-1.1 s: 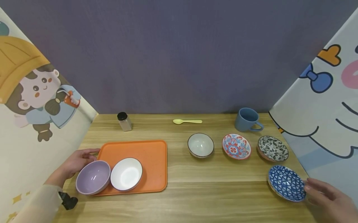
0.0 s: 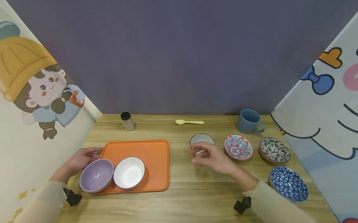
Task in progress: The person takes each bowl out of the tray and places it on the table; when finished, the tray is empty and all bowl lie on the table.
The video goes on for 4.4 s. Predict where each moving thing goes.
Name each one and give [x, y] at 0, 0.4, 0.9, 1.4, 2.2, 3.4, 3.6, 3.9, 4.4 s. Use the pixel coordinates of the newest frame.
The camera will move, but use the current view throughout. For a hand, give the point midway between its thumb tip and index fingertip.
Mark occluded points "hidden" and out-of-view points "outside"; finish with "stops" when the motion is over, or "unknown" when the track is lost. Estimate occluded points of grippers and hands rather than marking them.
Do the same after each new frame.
white bowl with dark rim: [129, 173] [129, 173] [129, 173] [129, 173] [129, 173] [133, 169] [140, 165] [156, 158] [196, 154]
right hand: [194, 155] [160, 162] [142, 165] [140, 167] [138, 168] [145, 163] [153, 159] [171, 153] [211, 151]

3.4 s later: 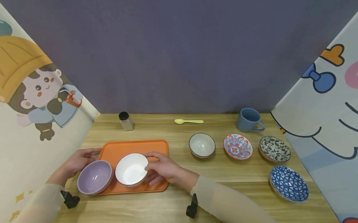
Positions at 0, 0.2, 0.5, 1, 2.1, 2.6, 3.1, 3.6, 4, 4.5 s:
white bowl with dark rim: [132, 170] [139, 165] [155, 158] [195, 154] [240, 181] [245, 182] stops
right hand: [144, 164] [151, 160] [169, 153] [211, 151] [257, 183] [263, 185] [264, 187] [269, 183] [255, 165] [182, 161]

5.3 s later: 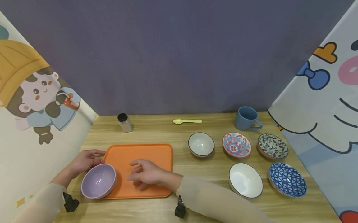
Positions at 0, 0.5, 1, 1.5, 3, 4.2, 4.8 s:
purple bowl: [98, 181] [98, 181] [98, 181] [99, 181] [133, 171] [194, 177] [199, 179]
right hand: [128, 172] [119, 175] [115, 176] [110, 176] [146, 166] [206, 175] [212, 178]

